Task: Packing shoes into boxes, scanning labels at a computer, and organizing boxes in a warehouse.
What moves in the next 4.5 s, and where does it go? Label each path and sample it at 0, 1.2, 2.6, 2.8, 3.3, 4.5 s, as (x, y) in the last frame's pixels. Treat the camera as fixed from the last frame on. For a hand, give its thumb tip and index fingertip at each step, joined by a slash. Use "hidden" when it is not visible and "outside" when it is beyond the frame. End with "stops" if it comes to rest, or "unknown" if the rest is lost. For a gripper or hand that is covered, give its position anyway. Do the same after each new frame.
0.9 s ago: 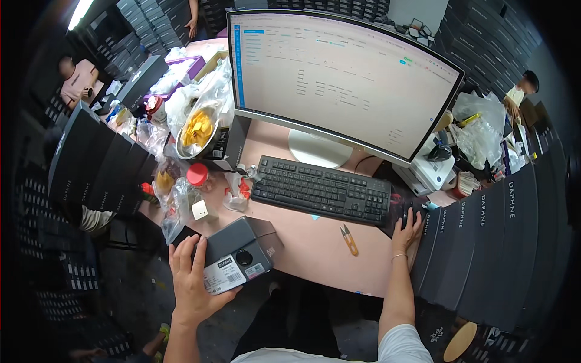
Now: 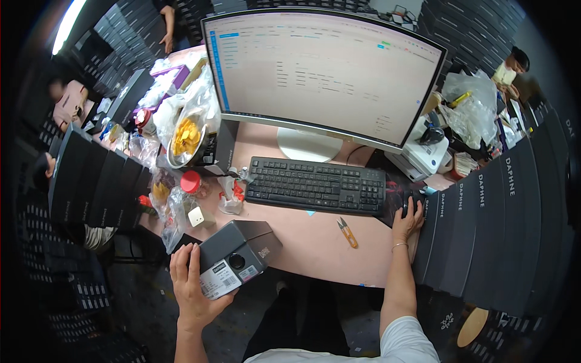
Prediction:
dark gray Daphne shoe box: (236, 256) (231, 256) (240, 246) (241, 246) (242, 248) (234, 244)
left hand: (228, 290)/(196, 247) (230, 288)/(197, 245) (226, 285)/(194, 237) (225, 286)/(195, 237) (227, 287)/(196, 239) (221, 266)/(205, 218)
right hand: (401, 209)/(410, 198) (383, 243)/(400, 226) (398, 211)/(408, 200) (398, 211)/(408, 199) (399, 211)/(409, 199) (345, 267)/(369, 247)

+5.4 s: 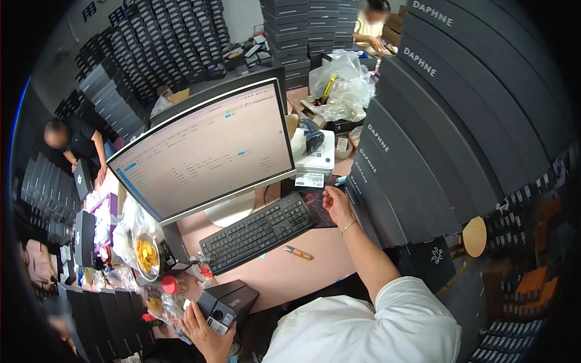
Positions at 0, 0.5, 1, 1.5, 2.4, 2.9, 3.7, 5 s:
dark gray Daphne shoe box: (226, 305) (226, 305) (225, 306) (220, 302) (447, 326) (481, 190) (452, 153) (452, 153)
white printed label: (310, 181) (303, 180) (311, 196) (322, 290) outside (435, 349) (504, 260) (516, 224)
left hand: (231, 328)/(192, 303) (231, 330)/(192, 306) (230, 334)/(192, 308) (210, 329)/(195, 298) (452, 354)/(480, 323) (496, 224)/(512, 207) (505, 258)/(502, 262) (521, 206)/(520, 209)
right hand: (328, 188)/(326, 188) (313, 176)/(312, 178) (314, 203)/(314, 206) (327, 293)/(324, 294) outside (434, 352)/(432, 352) (501, 269)/(504, 264) (529, 223)/(528, 222)

